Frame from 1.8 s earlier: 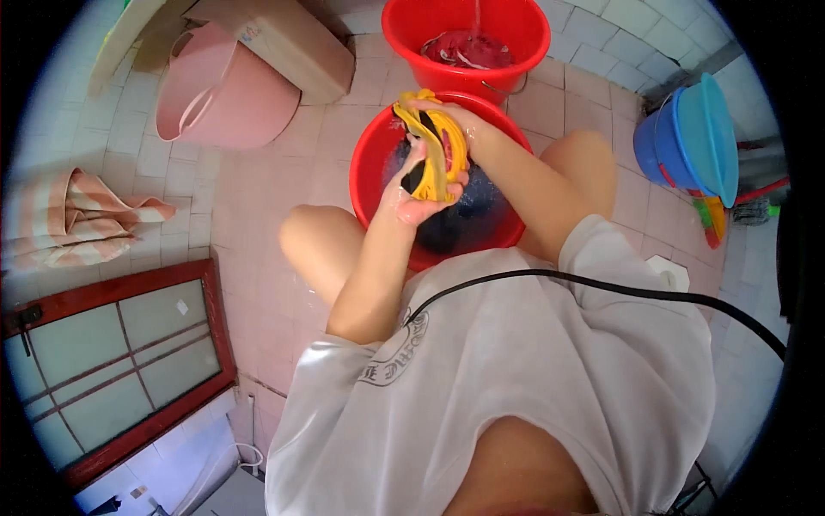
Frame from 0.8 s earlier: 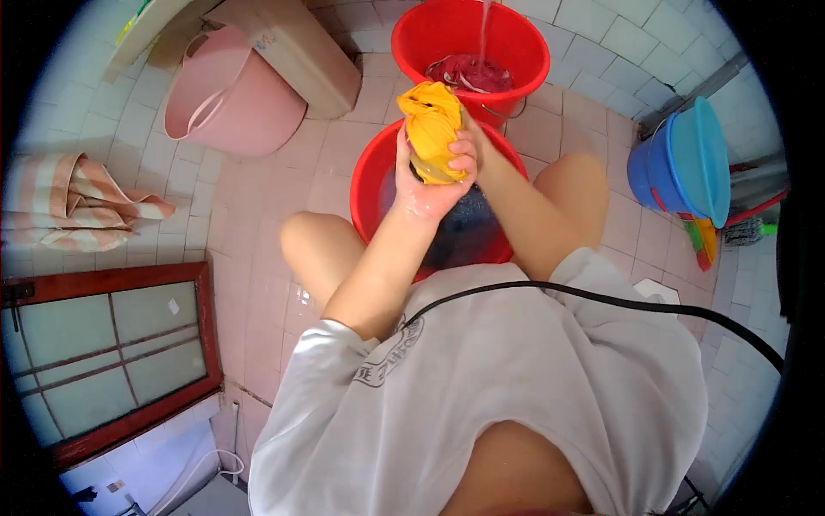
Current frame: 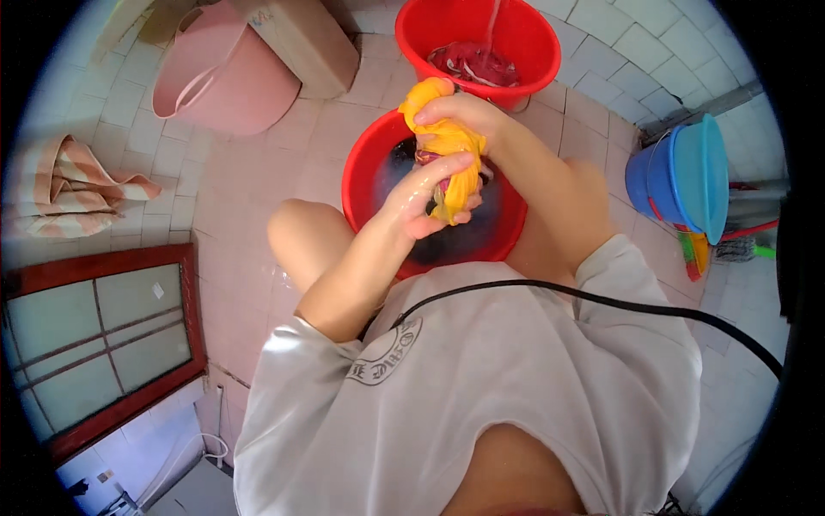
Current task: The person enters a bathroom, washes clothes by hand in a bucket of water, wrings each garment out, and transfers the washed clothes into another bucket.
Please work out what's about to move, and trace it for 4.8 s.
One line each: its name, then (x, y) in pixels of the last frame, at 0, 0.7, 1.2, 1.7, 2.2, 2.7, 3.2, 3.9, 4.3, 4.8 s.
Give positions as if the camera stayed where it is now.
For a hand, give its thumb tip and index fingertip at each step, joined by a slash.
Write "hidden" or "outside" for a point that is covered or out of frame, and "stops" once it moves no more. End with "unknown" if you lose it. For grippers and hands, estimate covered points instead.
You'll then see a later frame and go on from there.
yellow patterned garment: (446, 150) (458, 154) (462, 57) stops
black garment: (404, 155) (404, 155) (404, 155) (404, 155) (429, 177) (422, 171) (408, 193) (405, 165) (446, 190) (330, 84)
left hand: (461, 148)/(474, 159) (463, 170)/(450, 164) (442, 251)/(428, 205) (443, 252)/(433, 237) (427, 200)/(413, 182) (375, 142)/(380, 133) (378, 109)/(375, 107) (297, 98)/(302, 89) (395, 109)/(396, 83) (220, 8)/outside
right hand: (418, 116)/(413, 120) (444, 128)/(458, 111) (442, 143)/(433, 120) (461, 197)/(466, 194) (462, 130)/(468, 133) (488, 92)/(476, 102) (473, 172)/(491, 144) (502, 103)/(503, 95) (433, 61)/(423, 54) (431, 199)/(436, 118)

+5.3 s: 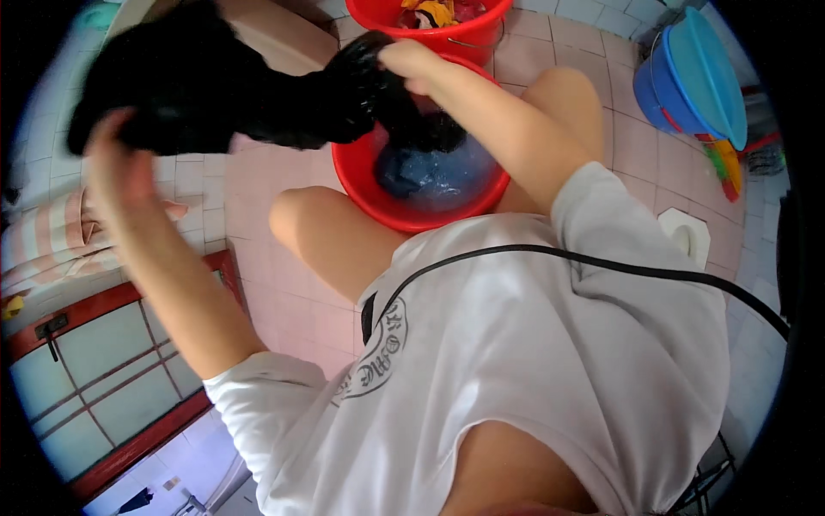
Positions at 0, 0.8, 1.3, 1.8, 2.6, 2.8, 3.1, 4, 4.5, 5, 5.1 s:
black garment: (264, 101) (456, 184) (467, 124) (433, 93) (390, 105) (402, 101) (402, 109) (385, 90) (418, 105) (439, 136) (431, 143)
left hand: (130, 106)/(136, 94) (436, 195)/(441, 172) (421, 131)/(420, 145) (360, 97)/(399, 67) (336, 98)/(370, 75) (356, 95)/(401, 66) (386, 123)/(417, 117) (345, 76)/(400, 63) (361, 104)/(424, 105) (453, 140)/(440, 129) (452, 146)/(434, 129)
right hand: (383, 62)/(378, 64) (456, 170)/(457, 166) (443, 98)/(429, 81) (403, 114)/(364, 80) (422, 79)/(405, 98) (447, 71)/(395, 83) (404, 46)/(381, 60) (436, 26)/(396, 49) (390, 29)/(375, 43) (404, 120)/(389, 96) (411, 134)/(387, 110)

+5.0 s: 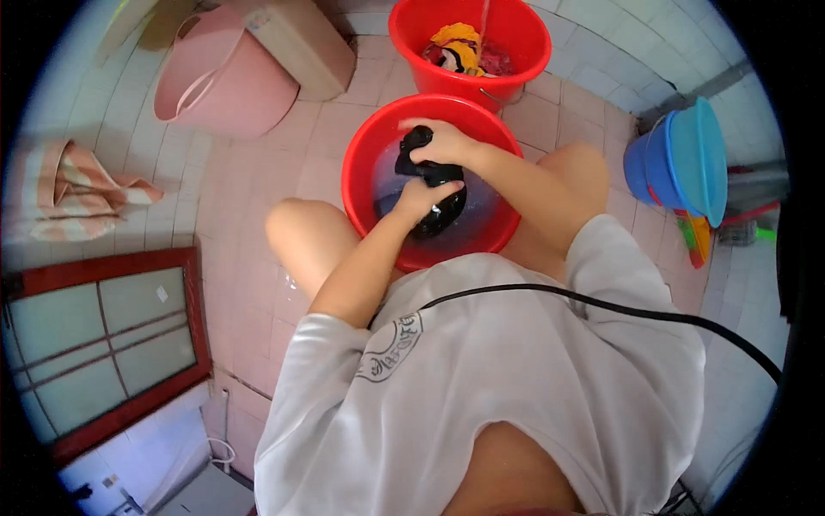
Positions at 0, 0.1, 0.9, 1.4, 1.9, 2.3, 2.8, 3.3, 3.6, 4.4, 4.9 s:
black garment: (433, 178) (426, 184) (406, 123) (429, 138) (430, 163) (396, 144) (485, 7) (473, 50) stops
dark blue garment: (393, 208) (393, 208) (393, 208) (393, 208) (393, 208) (393, 208) (429, 210) (426, 208) (442, 228) (413, 155) (443, 162)
left hand: (456, 187)/(441, 174) (457, 194)/(437, 173) (375, 128)/(391, 120) (453, 133)/(454, 107) (488, 211)/(506, 198) (356, 129)/(375, 135) (431, 211)/(412, 190) (431, 213)/(423, 202) (423, 213)/(416, 207) (374, 169)/(366, 158) (411, 150)/(407, 130)
right hand: (413, 159)/(401, 132) (421, 176)/(399, 146) (423, 114)/(434, 96) (433, 107)/(425, 117) (415, 141)/(417, 141) (426, 106)/(432, 100) outside (453, 221)/(434, 180) (464, 236)/(450, 213) (457, 117)/(447, 100) (426, 106)/(444, 103)

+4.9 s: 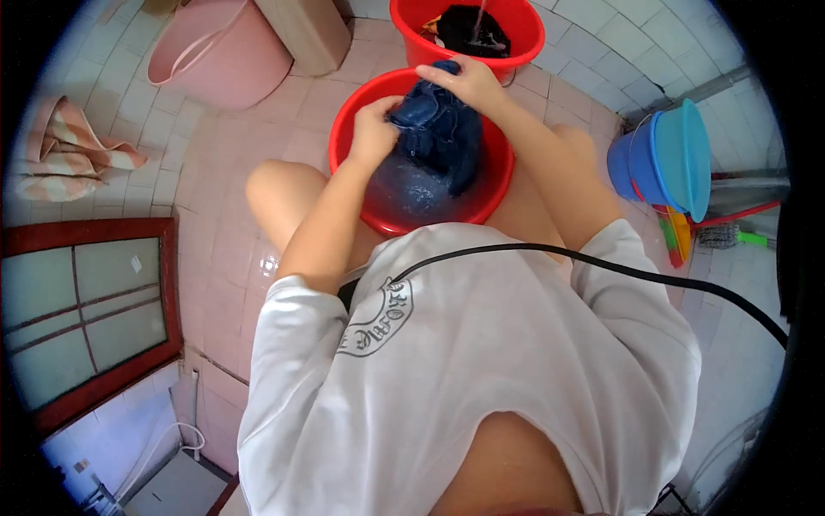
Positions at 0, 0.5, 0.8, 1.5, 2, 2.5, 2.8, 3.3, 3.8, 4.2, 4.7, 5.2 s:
dark blue garment: (438, 128) (417, 113) (398, 95) (416, 144) (431, 204) (412, 131) (427, 95) (427, 116) (398, 37) (407, 80) (428, 141) (420, 206)
left hand: (407, 116)/(405, 97) (367, 51)/(371, 47) outside (396, 185)/(412, 155) (406, 215)/(401, 209) (361, 117)/(371, 125) (352, 76)/(368, 69) (382, 78)/(366, 66) outside (304, 41)/(299, 36) (415, 175)/(368, 137) (404, 226)/(399, 222)
right hand: (428, 74)/(444, 77) (418, 143)/(422, 94) (410, 118)/(422, 84) (432, 163)/(427, 159) (432, 187)/(437, 188) (452, 117)/(451, 117) (451, 71)/(454, 75) (419, 51)/(415, 38) (373, 153)/(395, 116) (439, 89)/(432, 81) (440, 171)/(444, 133) (421, 183)/(418, 177)

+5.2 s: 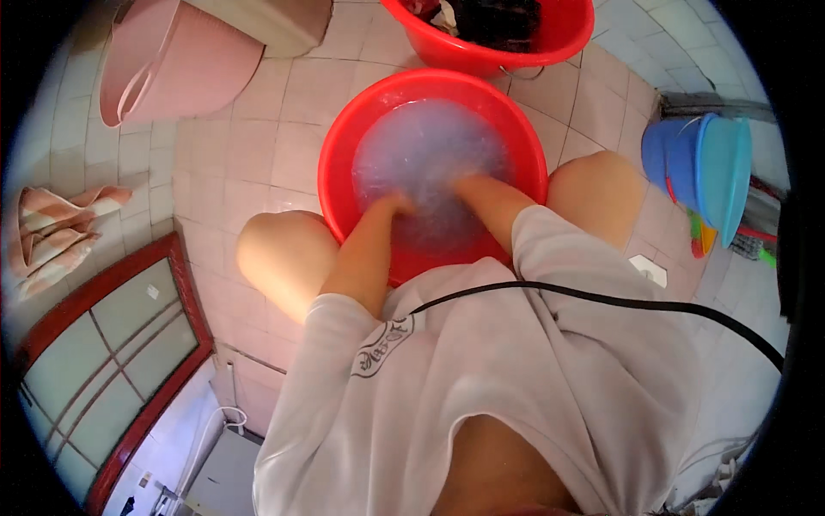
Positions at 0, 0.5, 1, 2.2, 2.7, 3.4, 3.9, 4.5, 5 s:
dark blue garment: (434, 206) (440, 151) (450, 137) (444, 127) (421, 148) (411, 153) (406, 154) (415, 164) (398, 122)
left hand: (419, 211)/(413, 203) (425, 141)/(451, 152) (399, 141)/(384, 131) (395, 135)/(471, 144) (376, 81)/(373, 114) (428, 203)/(393, 166) (378, 126)/(408, 126) (428, 199)/(417, 192) (377, 173)/(366, 166)
right hand: (434, 180)/(431, 169) (437, 145)/(400, 114) (475, 125)/(478, 68) (443, 130)/(443, 100) (492, 126)/(440, 164) (392, 107)/(388, 117) (468, 85)/(432, 100) (401, 97)/(392, 111) (381, 89)/(384, 96)

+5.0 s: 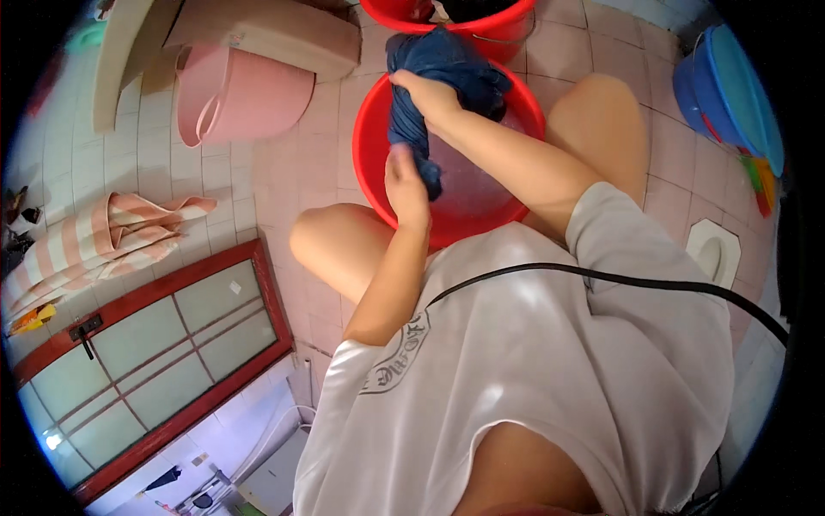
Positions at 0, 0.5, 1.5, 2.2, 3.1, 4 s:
dark blue garment: (414, 106) (411, 102) (461, 107) (393, 154) (415, 135) (368, 117)
left hand: (400, 148)/(399, 149) (328, 126)/(327, 113) (490, 174)/(489, 153) (359, 107)/(399, 98) (429, 127)/(389, 97) (315, 72)/(382, 57)
right hand: (392, 82)/(401, 89) (407, 64)/(402, 70) (417, 134)/(410, 144) (421, 64)/(423, 81) (388, 63)/(402, 36) outside

